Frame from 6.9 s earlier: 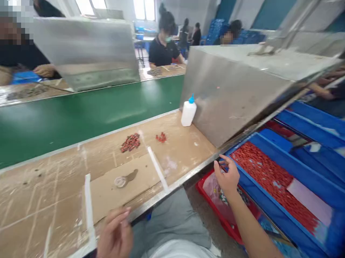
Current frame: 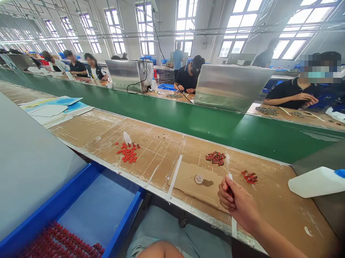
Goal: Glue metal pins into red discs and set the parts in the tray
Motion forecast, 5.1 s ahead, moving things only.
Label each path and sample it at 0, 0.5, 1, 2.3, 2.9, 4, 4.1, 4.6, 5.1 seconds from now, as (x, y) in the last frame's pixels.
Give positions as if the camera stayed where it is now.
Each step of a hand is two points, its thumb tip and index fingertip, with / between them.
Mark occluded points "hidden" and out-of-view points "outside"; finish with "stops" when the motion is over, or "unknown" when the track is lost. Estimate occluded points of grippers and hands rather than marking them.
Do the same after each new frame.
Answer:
handful of red discs: (230, 192) (214, 194) (200, 195) (204, 196) (208, 203) (178, 178) (178, 178) hidden hidden
red disc: hidden hidden hidden (212, 193) (215, 196) (180, 171) (179, 171) (183, 173) (183, 174)
right hand: (226, 176)/(225, 191) (201, 188)/(201, 198) (202, 189)/(198, 185) (213, 197)/(214, 187) (217, 202)/(217, 192) (219, 167)/(219, 167) (220, 169)/(220, 169) (220, 168)/(219, 169) (220, 172)/(221, 166)

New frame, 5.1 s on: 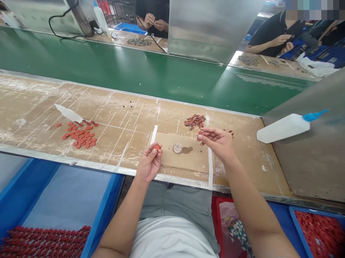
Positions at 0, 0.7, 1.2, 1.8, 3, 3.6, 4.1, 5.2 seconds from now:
red disc: (157, 148) (159, 148) (159, 147) (160, 148) (166, 153) (177, 160) stops
red and metal pin: (201, 133) (190, 138) (182, 142) (183, 143) (190, 142) (185, 156) (184, 159) (185, 161)
left hand: (157, 150)/(155, 144) (159, 151)/(158, 144) (157, 150)/(158, 145) (159, 149)/(159, 145) (166, 154)/(166, 150) (176, 161)/(179, 156) (177, 162)/(179, 156) (178, 164)/(179, 159)
right hand: (199, 137)/(200, 130) (190, 141)/(191, 134) (181, 146)/(180, 141) (181, 146)/(180, 142) (190, 141)/(191, 139) (184, 161)/(188, 154) (183, 164)/(187, 156) (183, 166)/(187, 159)

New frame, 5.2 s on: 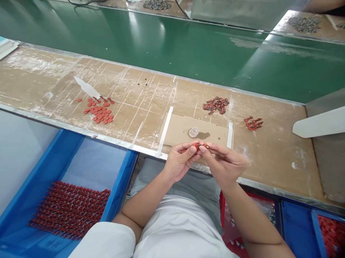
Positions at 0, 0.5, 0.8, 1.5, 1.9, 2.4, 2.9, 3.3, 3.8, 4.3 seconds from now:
red disc: (196, 145) (196, 146) (198, 147) (198, 147) (200, 146) (199, 146) (201, 149) (202, 148) (203, 148) (202, 150)
left hand: (196, 147)/(197, 142) (197, 148)/(197, 143) (200, 151)/(198, 144) (201, 151)/(196, 146) (202, 151)/(198, 147) (202, 151)/(199, 145) (202, 154)/(199, 149) (203, 155)/(200, 149) (203, 153)/(200, 148) (203, 151)/(199, 149)

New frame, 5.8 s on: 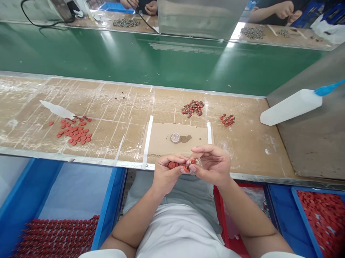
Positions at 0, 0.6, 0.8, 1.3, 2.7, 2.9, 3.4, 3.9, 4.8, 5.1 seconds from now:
handful of red discs: (172, 165) (170, 168) (170, 170) (169, 170) (170, 169) (170, 169) (170, 163) (172, 163) (181, 164) (181, 163)
red disc: (186, 168) (186, 173) (186, 173) (186, 172) (187, 172) (187, 172) (183, 161) (186, 161) (235, 129) (234, 128)
red and metal pin: (191, 162) (191, 166) (191, 166) (190, 165) (191, 165) (192, 166) (189, 156) (191, 154) (241, 128) (240, 126)
left hand: (188, 169)/(182, 163) (188, 173)/(181, 168) (188, 172)/(180, 169) (187, 173)/(179, 169) (188, 172)/(181, 168) (187, 173)/(181, 168) (184, 163)/(178, 160) (186, 163)/(182, 159) (180, 152)/(191, 152) (180, 152)/(191, 151)
right hand: (189, 168)/(191, 150) (188, 171)/(189, 154) (187, 172)/(190, 158) (190, 171)/(191, 161) (188, 172)/(189, 164) (187, 172)/(189, 165) (185, 163)/(184, 153) (188, 160)/(187, 151) (237, 129)/(241, 125) (236, 128)/(242, 123)

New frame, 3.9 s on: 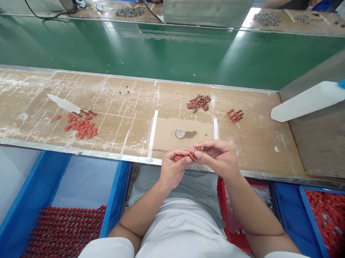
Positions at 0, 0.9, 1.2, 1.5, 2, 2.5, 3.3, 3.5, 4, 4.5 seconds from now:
handful of red discs: (178, 158) (186, 160) (187, 159) (187, 158) (188, 160) (189, 157) (173, 144) (170, 142) stops
red disc: (192, 156) (243, 125) stops
red and metal pin: (198, 150) (250, 124) (249, 122) (246, 123) stops
red and metal pin: hidden hidden hidden hidden hidden hidden hidden (196, 111) (199, 113) (189, 121)
left hand: (193, 158)/(188, 155) (186, 147)/(197, 148) (185, 147)/(198, 147) (183, 146)/(197, 144) (184, 147)/(198, 143) (187, 148)/(197, 150) (172, 143)/(172, 139) (169, 144)/(168, 137) stops
right hand: (195, 155)/(194, 147) (245, 125)/(250, 121) (245, 124)/(251, 119) (245, 132)/(248, 127) (192, 166)/(190, 156) (192, 160)/(193, 152) (203, 114)/(205, 114) (196, 109)/(199, 111) (196, 112)/(198, 110) (189, 121)/(190, 117)

